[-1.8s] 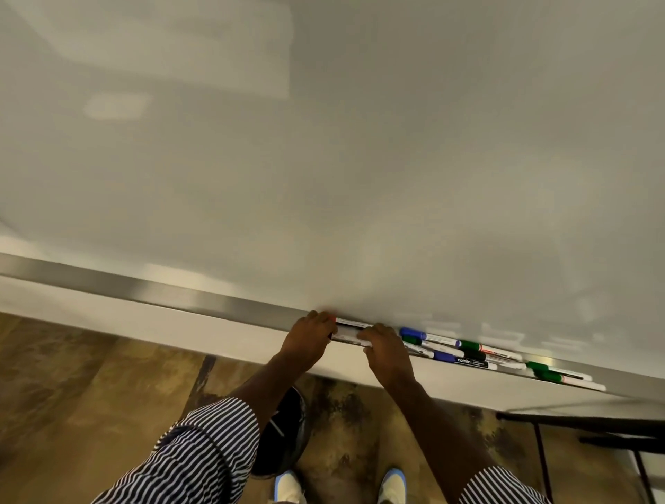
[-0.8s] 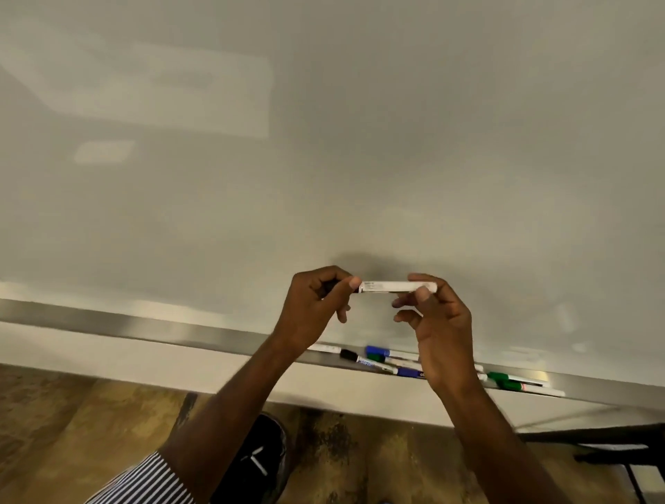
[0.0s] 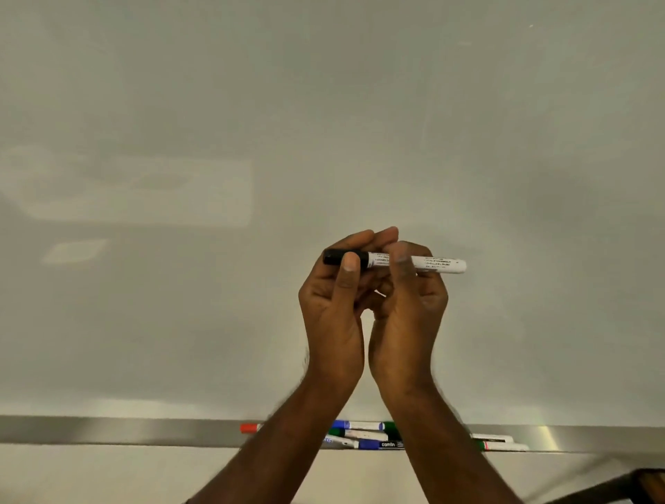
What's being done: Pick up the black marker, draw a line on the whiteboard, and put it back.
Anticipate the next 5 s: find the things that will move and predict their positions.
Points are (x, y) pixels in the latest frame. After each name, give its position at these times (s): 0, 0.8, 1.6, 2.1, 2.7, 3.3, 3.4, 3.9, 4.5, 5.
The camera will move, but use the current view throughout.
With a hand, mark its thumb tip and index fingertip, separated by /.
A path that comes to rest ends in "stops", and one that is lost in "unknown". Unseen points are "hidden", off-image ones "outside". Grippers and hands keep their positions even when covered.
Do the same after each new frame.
black marker with white barrel: (400, 262) (412, 255) (536, 171) outside hidden outside outside outside hidden outside
black marker cap: (344, 258) (350, 245) (284, 143) outside outside outside outside outside outside outside
left hand: (351, 253)/(371, 231) (335, 232)/(367, 226) (305, 114)/(322, 152) outside outside outside outside outside outside outside
right hand: (393, 247)/(380, 247) (413, 237)/(395, 249) (530, 154)/(511, 156) outside unknown

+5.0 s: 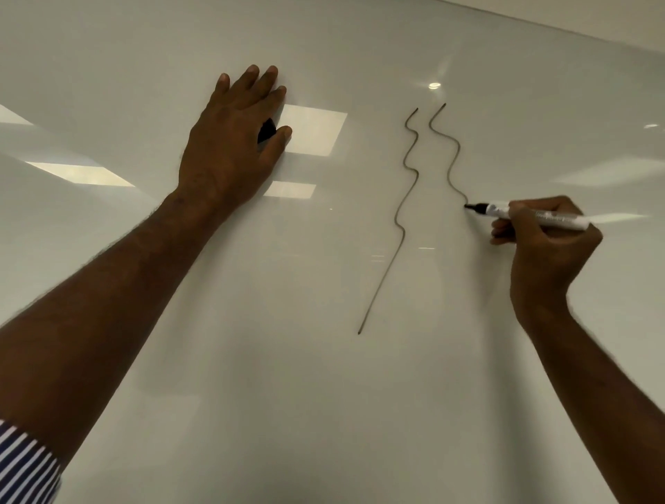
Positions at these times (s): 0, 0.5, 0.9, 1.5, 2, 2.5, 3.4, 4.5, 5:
black marker with white barrel: (530, 215) (471, 324) (551, 120) (555, 202) (525, 318) (490, 212) (361, 404) outside outside
black marker cap: (267, 130) (267, 130) (265, 132) (264, 132) (264, 135) (263, 139) (196, 353) outside outside
left hand: (285, 122)/(275, 79) (283, 122)/(275, 80) (281, 125)/(274, 82) (282, 125)/(273, 82) (281, 127)/(273, 83) (279, 132)/(275, 89) (177, 332)/(214, 294) outside outside
right hand: (508, 209)/(510, 213) (453, 313)/(453, 324) (540, 112)/(542, 116) (540, 192)/(540, 193) (502, 307)/(506, 315) (469, 205)/(470, 203) (355, 422)/(364, 401) outside outside

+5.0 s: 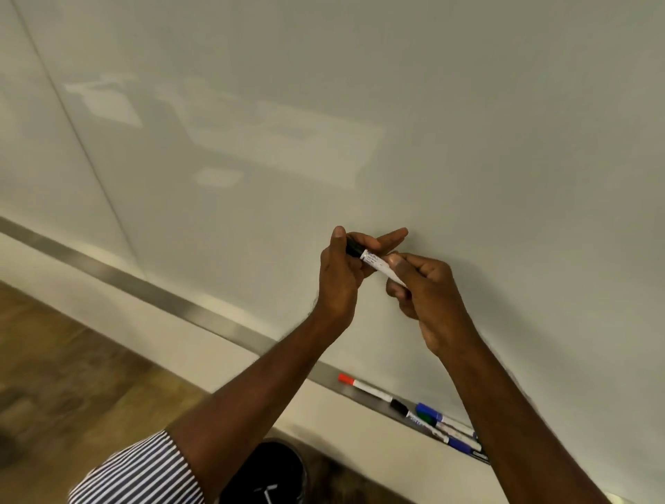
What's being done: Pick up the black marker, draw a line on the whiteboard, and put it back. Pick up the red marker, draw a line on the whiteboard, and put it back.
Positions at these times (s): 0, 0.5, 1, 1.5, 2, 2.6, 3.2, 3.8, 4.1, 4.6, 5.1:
black marker with white barrel: (380, 266) (296, 340) (292, 352) (294, 358) (299, 370) (310, 376) (300, 371) stops
black marker cap: (353, 247) (275, 329) (276, 340) (278, 349) (286, 361) stops
red marker with white barrel: (366, 388) (366, 388) (366, 388) (366, 388) (366, 388) (358, 383) (369, 384) (439, 369) (537, 383) (637, 389) (638, 362)
red marker cap: (346, 379) (346, 379) (346, 379) (346, 379) (346, 379) (346, 376) (357, 374) (414, 354) (494, 359) (585, 363) (586, 334)
left hand: (339, 228)/(380, 247) (265, 315)/(292, 333) (270, 324)/(294, 338) (281, 354)/(283, 348) (281, 365)/(284, 361) (313, 370)/(315, 363) (341, 377)/(352, 363) (416, 350)/(418, 350) (499, 347)/(494, 357) (579, 345)/(592, 336) (596, 323)/(618, 327)
right hand: (392, 254)/(377, 261) (302, 333)/(291, 340) (298, 346)/(289, 353) (303, 359)/(300, 356) (314, 368)/(306, 365) (353, 382)/(353, 375) (373, 412)/(369, 390) (449, 378)/(442, 363) (542, 387)/(526, 363) (637, 373)/(620, 368) (629, 339)/(623, 347)

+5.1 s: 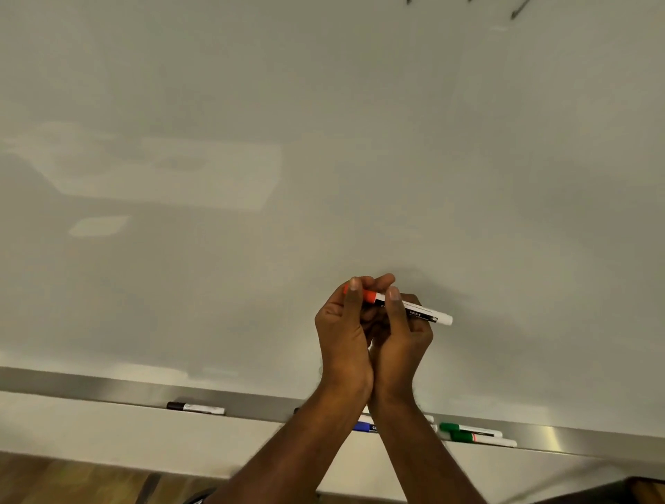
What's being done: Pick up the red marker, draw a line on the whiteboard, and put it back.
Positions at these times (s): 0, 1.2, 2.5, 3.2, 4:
red marker with white barrel: (403, 307) outside outside outside outside
red marker cap: (363, 295) outside outside outside outside
left hand: (360, 284)/(380, 283) outside outside outside outside
right hand: (388, 290)/(376, 298) outside outside outside outside

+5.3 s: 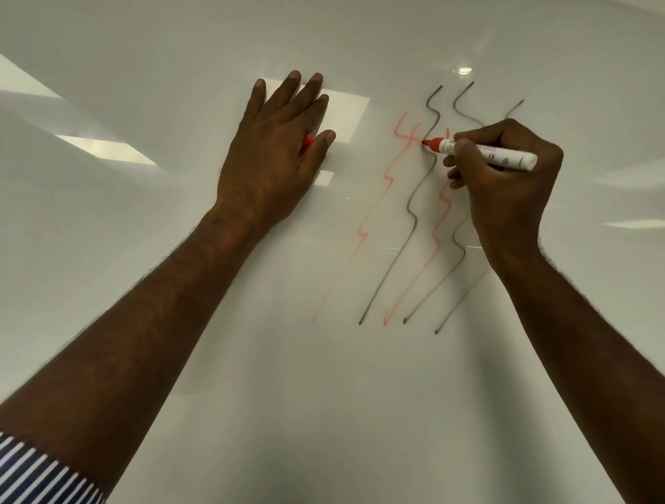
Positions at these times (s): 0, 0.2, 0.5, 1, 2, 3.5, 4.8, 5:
red marker with white barrel: (482, 154) (476, 184) (457, 248) (456, 151) (437, 375) outside outside outside
red marker cap: (308, 142) (307, 143) (307, 144) (306, 146) (258, 220) outside outside outside
left hand: (325, 126)/(318, 92) (325, 127)/(319, 93) (324, 127)/(318, 91) (324, 129)/(317, 95) (277, 193)/(278, 166) outside outside outside
right hand: (453, 138)/(454, 143) (449, 173)/(447, 175) (432, 235)/(430, 241) (429, 137)/(430, 142) (411, 369)/(410, 355) outside outside outside

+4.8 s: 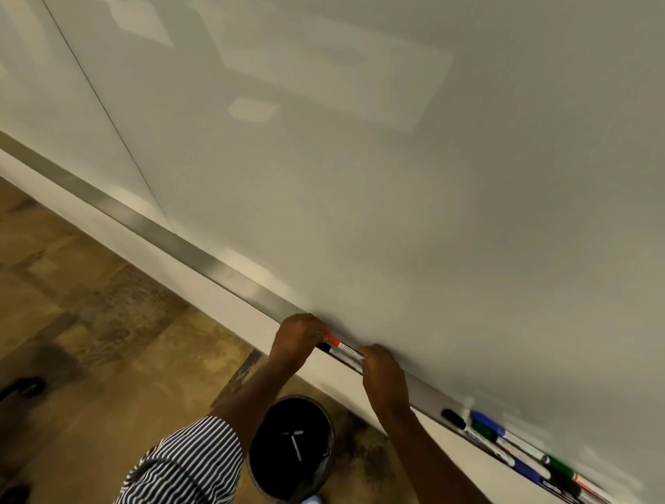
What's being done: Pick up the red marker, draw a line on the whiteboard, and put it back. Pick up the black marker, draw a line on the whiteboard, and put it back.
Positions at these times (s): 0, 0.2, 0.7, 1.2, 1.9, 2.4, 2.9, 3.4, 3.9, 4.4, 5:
black marker with white barrel and colored logo: (478, 437) (478, 437) (478, 437) (478, 437) (480, 441) (548, 444) outside outside outside hidden hidden
black marker cap: (453, 419) (453, 419) (453, 419) (453, 419) (456, 423) (512, 419) outside outside outside outside hidden
left hand: (324, 334)/(327, 336) (320, 336)/(324, 336) (329, 337)/(331, 332) (438, 406)/(441, 397) (457, 426)/(457, 423) (513, 396)/(513, 419) outside outside outside outside unknown
right hand: (368, 362)/(358, 350) (369, 365)/(358, 344) (375, 383)/(366, 352) (461, 448)/(458, 421) (490, 456)/(482, 423) (556, 457)/(565, 439) outside outside outside unknown

